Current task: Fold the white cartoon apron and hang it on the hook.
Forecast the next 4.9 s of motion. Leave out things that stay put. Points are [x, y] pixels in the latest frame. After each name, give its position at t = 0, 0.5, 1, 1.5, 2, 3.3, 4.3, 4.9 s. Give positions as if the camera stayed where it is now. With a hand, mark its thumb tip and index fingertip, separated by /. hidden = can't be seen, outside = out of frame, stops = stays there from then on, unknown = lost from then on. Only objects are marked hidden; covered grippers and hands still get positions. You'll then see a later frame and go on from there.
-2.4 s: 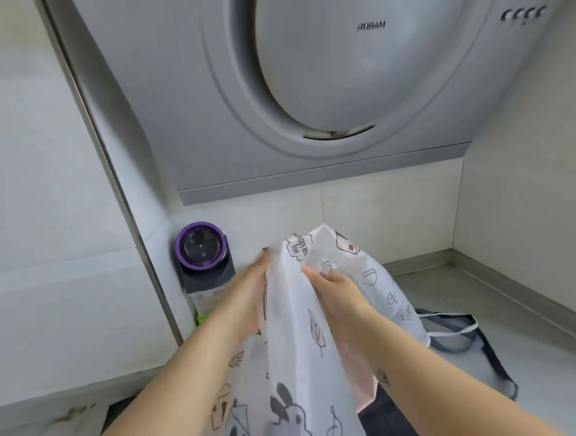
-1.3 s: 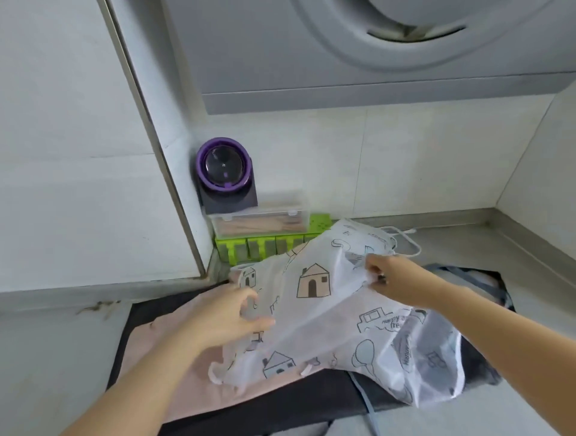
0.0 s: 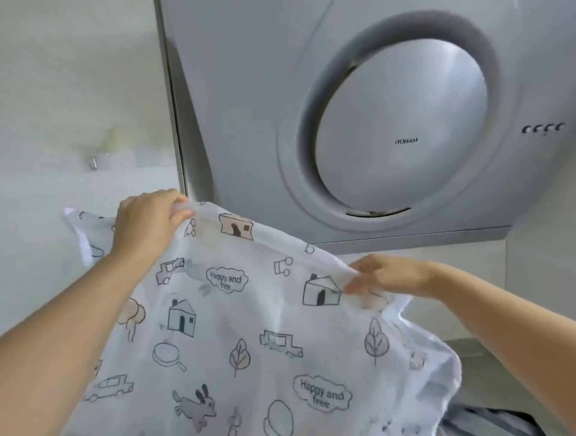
white cartoon apron: [256, 346] [293, 375] [302, 365] [321, 361] [325, 370] [324, 339] [322, 347] [250, 327]
left hand: [191, 206]/[183, 201] [202, 265]/[188, 274] [190, 264]/[185, 264] [194, 277]/[181, 285] [182, 294]/[174, 286] [200, 290]/[194, 303] [208, 294]/[199, 258] [194, 207]/[186, 212]
right hand: [337, 287]/[345, 294] [377, 306]/[393, 292] [377, 288]/[397, 277] [388, 250]/[397, 259] [394, 279]/[403, 268] [365, 241]/[378, 256] [352, 238]/[377, 244] [392, 273]/[394, 280]

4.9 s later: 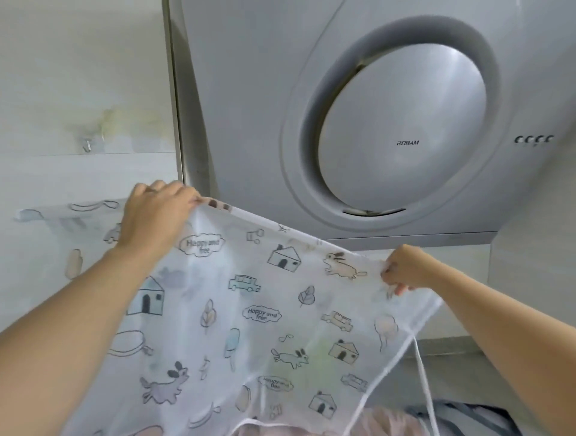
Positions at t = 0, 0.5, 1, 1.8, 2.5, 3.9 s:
white cartoon apron: [248, 319] [251, 329] [277, 334] [338, 360] [326, 377] outside
left hand: [195, 196]/[186, 201] [191, 214]/[192, 217] [196, 263]/[183, 267] [166, 238]/[163, 238] [179, 263]/[182, 265] outside
right hand: [387, 271]/[389, 278] [378, 257]/[372, 244] [390, 236]/[375, 229] [476, 226]/[494, 234] [449, 248]/[448, 257] outside

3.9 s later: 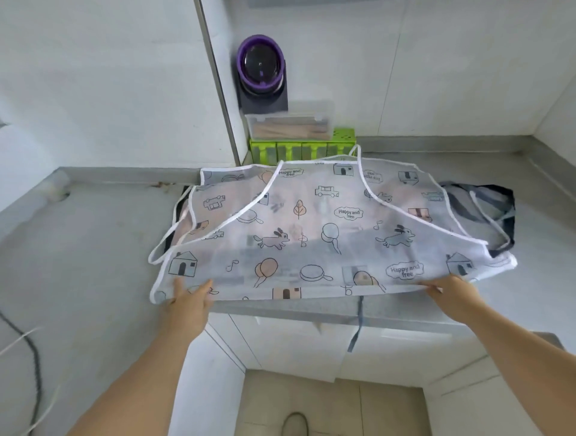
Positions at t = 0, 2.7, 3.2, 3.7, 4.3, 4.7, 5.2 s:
white cartoon apron: [324, 234] [311, 233] [305, 222] [308, 227] [308, 219] [299, 210] [287, 209]
right hand: [430, 292]/[411, 288] [350, 196]/[354, 198] [343, 195]/[349, 195] [343, 191]/[349, 195] [327, 206]/[322, 192] [286, 225]/[293, 218] [283, 223]/[287, 207]

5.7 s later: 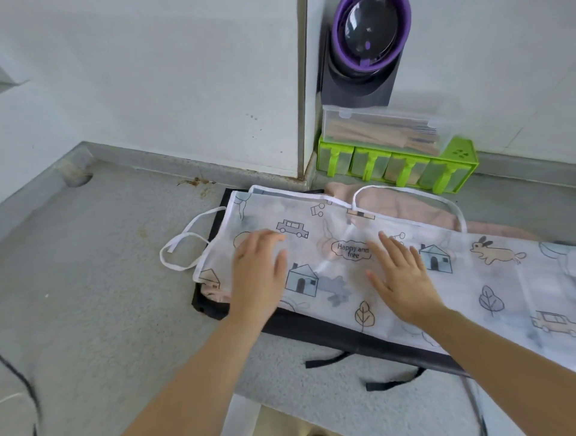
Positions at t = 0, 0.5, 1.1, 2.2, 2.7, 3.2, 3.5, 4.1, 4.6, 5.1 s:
white cartoon apron: [383, 274] [387, 276] [383, 294] [385, 290] [383, 290] [380, 287] [386, 288] [393, 287] [395, 281] [399, 333]
left hand: [279, 249]/[280, 235] [367, 264]/[361, 247] [378, 284]/[367, 263] [373, 260]/[369, 232] [284, 230]/[272, 213] [350, 299]/[348, 272] [352, 297]/[352, 266] [354, 317]/[354, 264] [371, 347]/[368, 279] [318, 313]/[311, 305]
right hand: [366, 269]/[368, 239] [398, 223]/[397, 217] [422, 248]/[427, 236] [442, 271]/[455, 246] [440, 270]/[455, 247] [438, 271]/[453, 247] [413, 317]/[414, 271] [429, 363]/[409, 324] [441, 327]/[415, 296] [471, 366]/[444, 340]

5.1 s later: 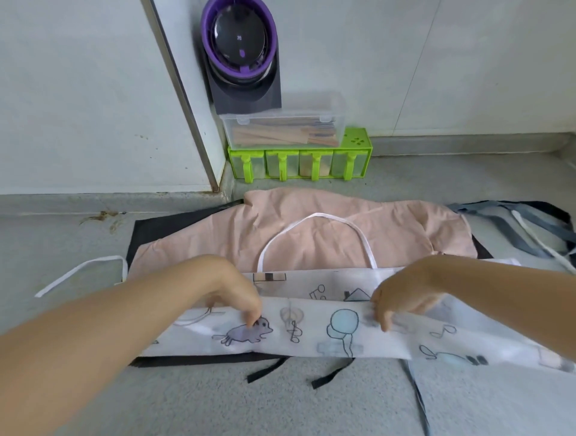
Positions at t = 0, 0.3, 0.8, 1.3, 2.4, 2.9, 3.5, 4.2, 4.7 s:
white cartoon apron: [328, 319] [323, 307] [315, 298] [314, 297] [320, 296] [319, 294] [314, 304] [313, 295] [310, 290]
left hand: [249, 323]/[246, 316] [244, 298]/[240, 297] [248, 270]/[240, 269] [224, 267]/[203, 281] [313, 299]/[310, 275] [249, 346]/[272, 304] [239, 323]/[250, 335] [193, 293]/[180, 300] [252, 273]/[255, 271]
right hand: [389, 331]/[370, 313] [377, 289]/[372, 280] [369, 261]/[382, 274] [367, 261]/[381, 266] [349, 329]/[329, 293] [367, 321]/[336, 295] [374, 303]/[353, 300] [349, 274]/[360, 281] [347, 269]/[357, 274]

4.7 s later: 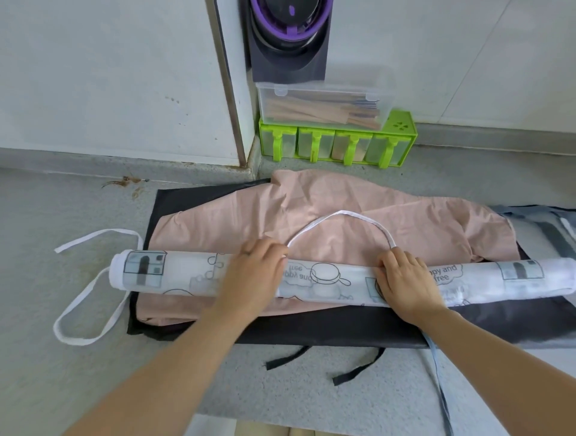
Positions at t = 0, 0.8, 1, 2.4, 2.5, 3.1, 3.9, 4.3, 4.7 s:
white cartoon apron: [337, 282] [352, 287] [351, 286] hidden hidden hidden outside outside outside
left hand: [279, 258]/[282, 256] [349, 258]/[335, 265] [350, 258]/[338, 272] unknown
right hand: [379, 265]/[387, 271] [384, 268]/[389, 272] [360, 267]/[368, 271] unknown

